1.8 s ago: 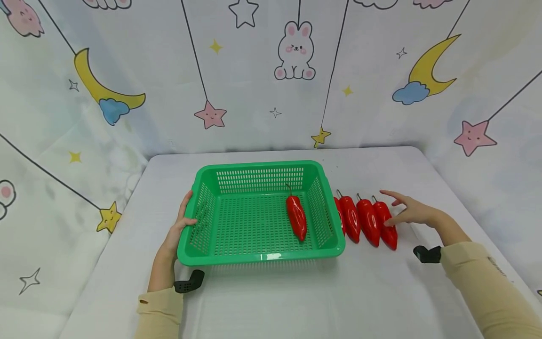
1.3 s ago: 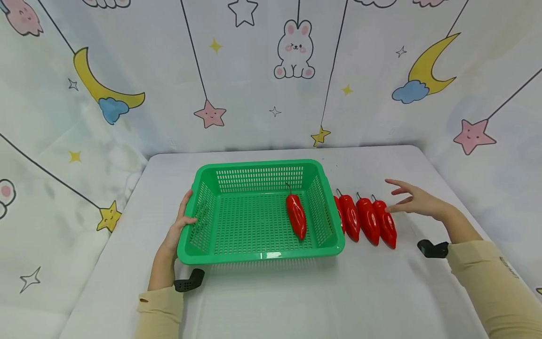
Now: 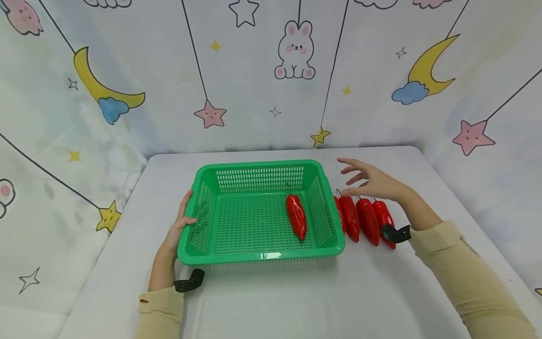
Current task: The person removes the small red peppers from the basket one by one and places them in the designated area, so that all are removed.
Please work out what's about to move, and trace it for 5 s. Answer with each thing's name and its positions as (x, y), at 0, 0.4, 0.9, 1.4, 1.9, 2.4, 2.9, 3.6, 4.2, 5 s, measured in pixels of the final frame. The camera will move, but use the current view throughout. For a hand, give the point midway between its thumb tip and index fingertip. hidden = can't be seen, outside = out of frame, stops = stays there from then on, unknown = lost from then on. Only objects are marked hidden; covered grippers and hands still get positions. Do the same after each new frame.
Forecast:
small red pepper: (296, 217) (296, 217) (296, 217) (296, 217) (296, 217) (295, 217) (297, 217) (298, 215) (299, 210) (307, 201)
right hand: (342, 176) (323, 180) (311, 182) (300, 189) (294, 203) (289, 212) (286, 211) (288, 214) (288, 209) (296, 196)

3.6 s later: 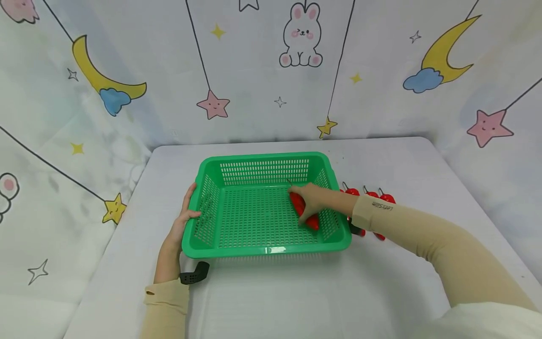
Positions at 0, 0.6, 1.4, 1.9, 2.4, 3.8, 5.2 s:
small red pepper: (304, 210) (304, 204) (313, 196) (329, 192) (347, 192) (402, 194) (413, 215)
right hand: (294, 208) (294, 203) (302, 191) (319, 186) (337, 187) (393, 186) (404, 209)

